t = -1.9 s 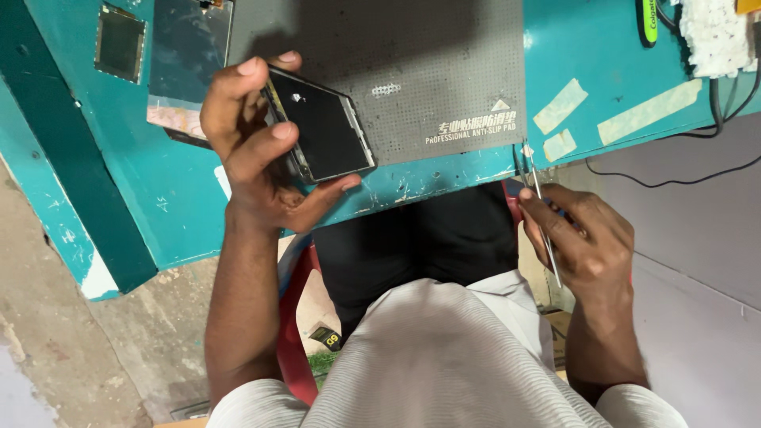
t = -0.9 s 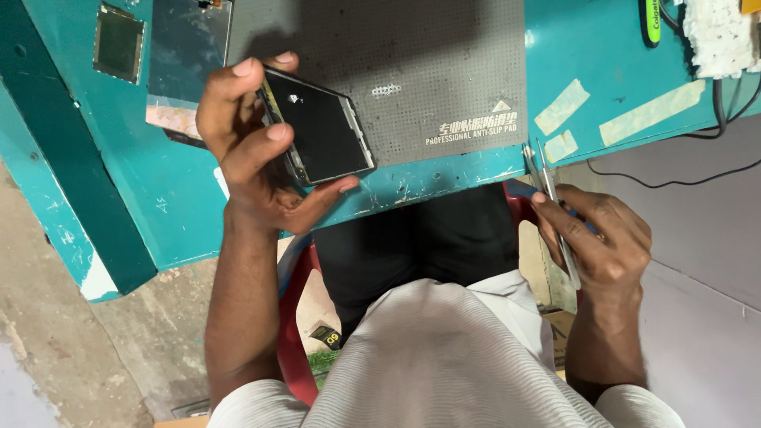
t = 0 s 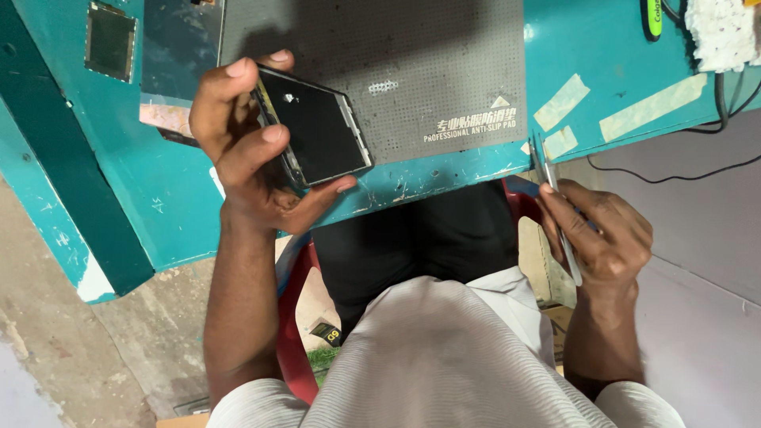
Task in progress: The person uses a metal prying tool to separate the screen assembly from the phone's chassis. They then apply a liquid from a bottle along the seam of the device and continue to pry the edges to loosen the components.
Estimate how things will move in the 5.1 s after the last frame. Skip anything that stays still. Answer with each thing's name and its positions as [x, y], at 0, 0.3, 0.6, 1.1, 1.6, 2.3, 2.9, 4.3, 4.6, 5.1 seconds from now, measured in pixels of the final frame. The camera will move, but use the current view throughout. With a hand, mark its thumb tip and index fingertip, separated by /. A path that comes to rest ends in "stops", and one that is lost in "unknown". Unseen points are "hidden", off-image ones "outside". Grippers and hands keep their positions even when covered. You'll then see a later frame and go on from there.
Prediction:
black phone chassis: [313, 127] [312, 127] [312, 129] [326, 133] [323, 129] [326, 129] [324, 130] [294, 123] [300, 121] [309, 146]
metal tweezers: [556, 212] [547, 206] [554, 206] [556, 210] [604, 183] [570, 206] [553, 214] [536, 73] [539, 77] [469, 209]
left hand: [362, 178]/[283, 128] [361, 178]/[282, 128] [361, 179]/[281, 131] [374, 175]/[305, 138] [371, 169]/[301, 135] [375, 171]/[305, 135] [375, 171]/[301, 138] [350, 177]/[241, 121] [351, 172]/[251, 114] [363, 189]/[273, 150]
right hand: [541, 197]/[545, 189] [531, 192]/[530, 183] [537, 185]/[544, 170] [540, 187]/[547, 179] [574, 163]/[572, 162] [560, 188]/[546, 175] [537, 194]/[534, 172] [494, 105]/[511, 81] [502, 105]/[515, 90] [451, 207]/[446, 158]

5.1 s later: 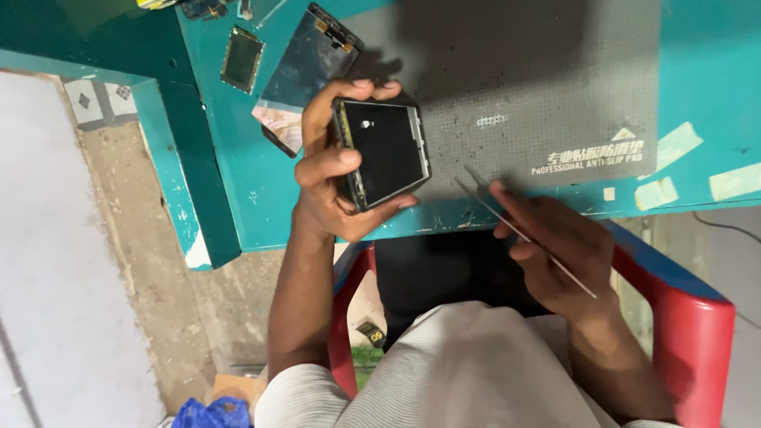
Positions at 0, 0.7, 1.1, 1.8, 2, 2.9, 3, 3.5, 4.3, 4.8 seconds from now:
black phone chassis: [383, 152] [346, 177] [334, 204] [348, 200] [352, 199] [350, 198] stops
metal tweezers: [521, 232] [489, 127] stops
dark bottle with yellow and white label: hidden outside outside [576, 25] [579, 27] [590, 25] [591, 26] [596, 28] [603, 32] [600, 37]
left hand: [422, 196]/[355, 152] [325, 233]/[269, 144] [386, 247]/[253, 209] [403, 249]/[276, 197] [403, 251]/[279, 198] [402, 248]/[279, 197] [402, 248]/[280, 198] [401, 246]/[282, 198] stops
right hand: [502, 226]/[505, 179] [692, 77]/outside outside [550, 65]/[526, 56] [550, 68]/[520, 71] [537, 77]/[511, 86] [537, 76]/[510, 87] [538, 80]/[512, 94] [549, 82]/[519, 100] [543, 84]/[516, 108]

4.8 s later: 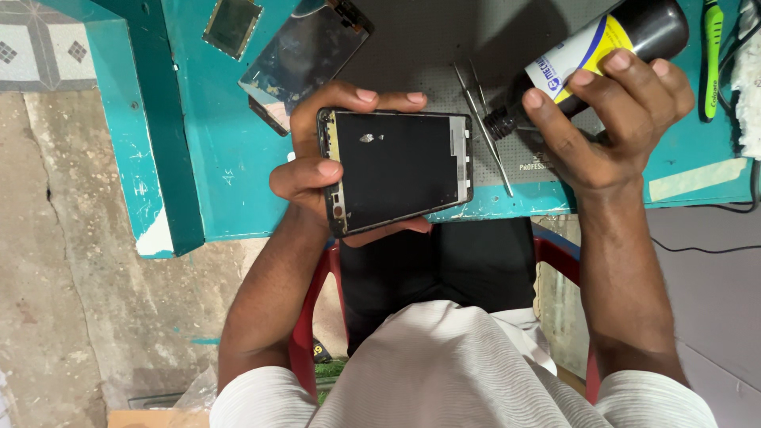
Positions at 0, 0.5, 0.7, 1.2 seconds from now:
right hand: [536, 94]/[520, 110] [536, 97]/[519, 116] [541, 100]/[520, 116] [533, 102]/[514, 125]

